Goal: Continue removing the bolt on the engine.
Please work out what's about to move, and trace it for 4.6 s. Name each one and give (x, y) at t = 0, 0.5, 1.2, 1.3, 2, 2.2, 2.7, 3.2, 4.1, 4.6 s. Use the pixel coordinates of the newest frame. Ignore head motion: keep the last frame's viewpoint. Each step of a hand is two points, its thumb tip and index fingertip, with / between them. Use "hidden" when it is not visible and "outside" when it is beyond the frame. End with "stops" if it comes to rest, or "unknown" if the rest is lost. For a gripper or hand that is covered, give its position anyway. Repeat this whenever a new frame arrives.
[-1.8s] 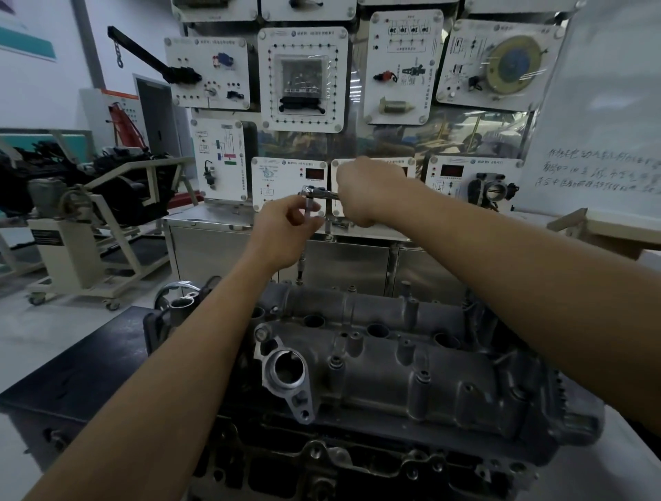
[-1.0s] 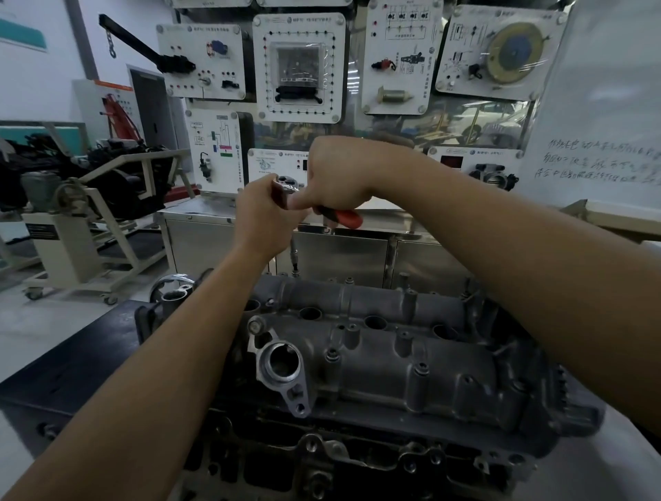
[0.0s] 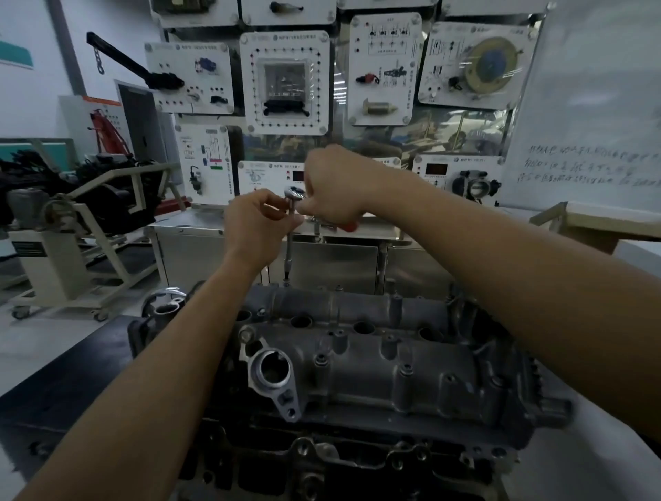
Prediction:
left hand: (302, 218)/(291, 210) (295, 217)/(307, 209) (300, 218)/(288, 213) (302, 217)/(299, 213) (301, 221)/(291, 220) (303, 218)/(290, 215) (295, 217)/(302, 215) (302, 216)/(297, 214) (302, 218)/(288, 211) (296, 218)/(303, 214)
right hand: (304, 206)/(324, 204) (341, 216)/(315, 200) (332, 192)/(327, 195) (337, 190)/(329, 193) (308, 194)/(330, 199) (319, 192)/(325, 192) (332, 215)/(312, 200) (314, 183)/(316, 180) (312, 185)/(320, 183) (315, 223)/(303, 184)

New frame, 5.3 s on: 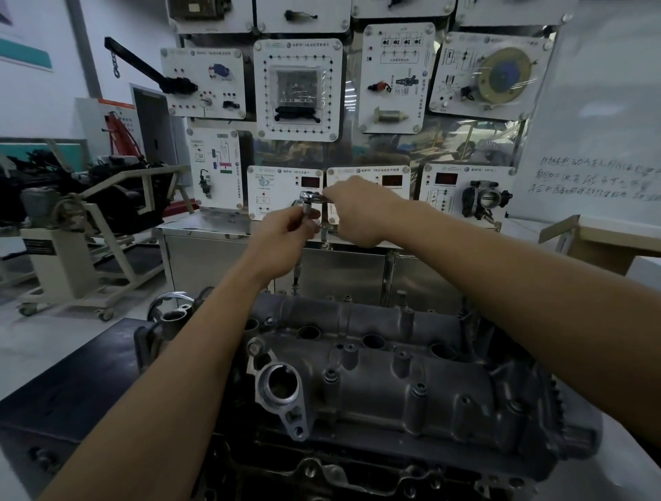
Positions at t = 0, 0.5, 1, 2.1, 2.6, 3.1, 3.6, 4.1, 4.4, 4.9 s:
left hand: (308, 222)/(318, 223) (308, 228)/(298, 228) (306, 220)/(317, 221) (306, 222)/(318, 224) (313, 226)/(302, 224) (306, 219)/(315, 224) (307, 225)/(302, 223) (311, 223)/(315, 228) (306, 222)/(312, 228) (308, 225)/(303, 227)
right hand: (339, 217)/(335, 211) (329, 216)/(333, 207) (350, 220)/(345, 217) (335, 235)/(322, 203) (319, 207)/(332, 203) (331, 224)/(327, 206) (321, 210)/(331, 202) (318, 239)/(314, 196) (322, 244)/(319, 186) (317, 217)/(329, 201)

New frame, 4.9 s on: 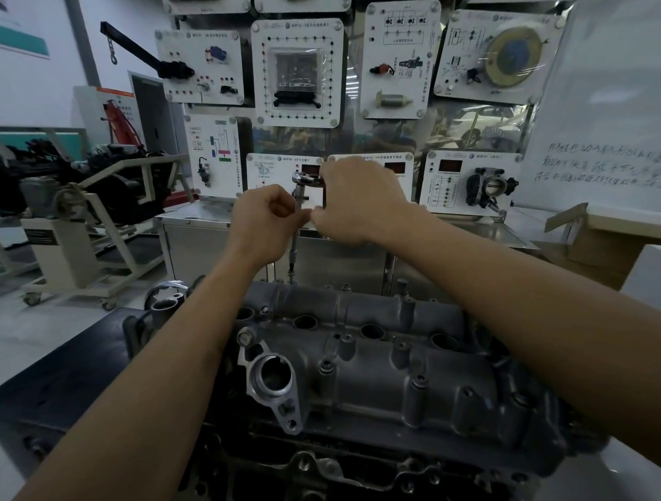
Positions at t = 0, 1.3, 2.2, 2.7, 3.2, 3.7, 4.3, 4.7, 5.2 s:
left hand: (305, 211)/(299, 213) (300, 213)/(291, 213) (301, 206)/(309, 211) (305, 204)/(314, 204) (303, 204)/(312, 207) (306, 207)/(312, 204) (305, 211)/(297, 210) (304, 203)/(317, 205) (301, 206)/(301, 207)
right hand: (314, 202)/(326, 185) (311, 190)/(316, 185) (328, 208)/(319, 187) (339, 190)/(337, 185) (318, 219)/(314, 177) (323, 214)/(321, 182) (324, 183)/(330, 185) (321, 214)/(317, 180) (319, 189)/(329, 188)

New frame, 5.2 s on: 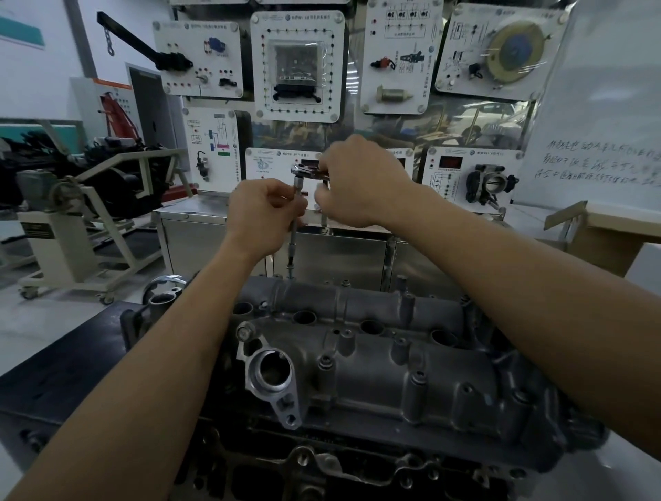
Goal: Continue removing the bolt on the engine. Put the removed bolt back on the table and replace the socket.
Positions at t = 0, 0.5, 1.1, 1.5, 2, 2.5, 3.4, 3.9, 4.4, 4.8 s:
red-handled ratchet wrench with extension and socket: (302, 174) (311, 174) (270, 162) (263, 162) (293, 161) outside outside outside (545, 174) (377, 182)
long steel bolt: (290, 271) (290, 271) (290, 271) (290, 282) (335, 209) outside outside outside hidden hidden
left hand: (301, 201)/(301, 202) (305, 199)/(320, 201) (280, 185)/(284, 182) (270, 182)/(281, 185) (297, 186)/(305, 187) outside outside outside (523, 217)/(519, 220) (376, 215)/(375, 214)
right hand: (319, 184)/(329, 182) (325, 209)/(317, 182) (303, 246)/(311, 242) (289, 268)/(292, 271) (345, 192)/(339, 197) outside outside outside (537, 242)/(566, 263) (401, 182)/(426, 208)

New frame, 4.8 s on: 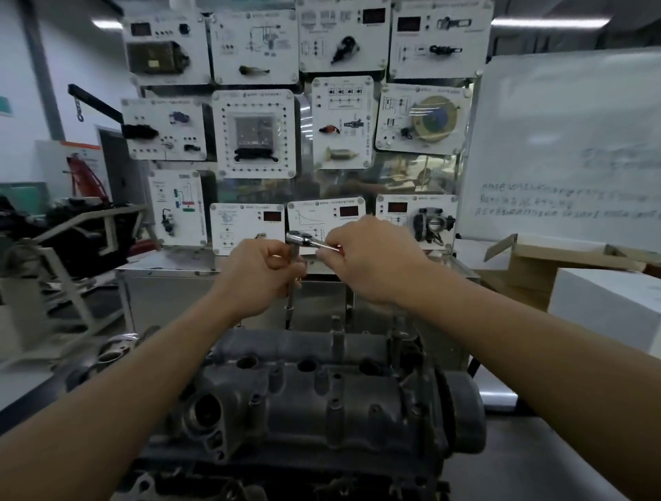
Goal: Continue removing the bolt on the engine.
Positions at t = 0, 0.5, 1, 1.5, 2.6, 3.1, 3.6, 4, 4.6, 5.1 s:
red-handled ratchet wrench with extension and socket: (299, 241) (312, 250) (283, 246) (297, 242) (295, 246) (290, 242) (295, 244) (296, 244) (294, 244) (286, 245)
left hand: (303, 266)/(302, 266) (308, 245)/(316, 265) (276, 235)/(268, 259) (284, 225)/(286, 261) (293, 224)/(289, 263) (292, 267)/(303, 270) (303, 269)/(305, 277) stops
right hand: (314, 241)/(337, 260) (318, 251)/(342, 269) (323, 255)/(322, 255) (343, 240)/(340, 246) (339, 244)/(337, 248) (343, 237)/(338, 248) (294, 244)/(324, 243) (326, 245)/(317, 252) (286, 257)/(328, 256) (314, 245)/(284, 246)

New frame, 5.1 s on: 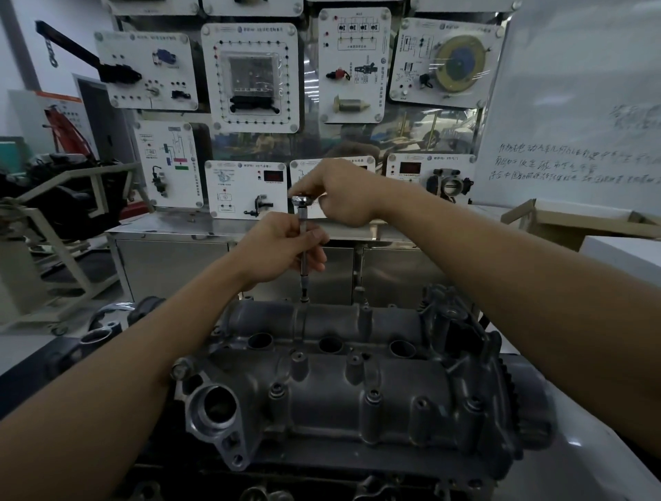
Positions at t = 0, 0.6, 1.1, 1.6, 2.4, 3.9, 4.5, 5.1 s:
red-handled ratchet wrench with extension and socket: (302, 205) (314, 205) (308, 202) (320, 206) (318, 203) (309, 201) stops
right hand: (334, 204)/(298, 205) (316, 222)/(340, 202) (336, 211)/(305, 199) (337, 208)/(342, 204) (329, 214)/(302, 196) (312, 218)/(313, 196) (290, 207)/(289, 191) (307, 193)/(325, 192)

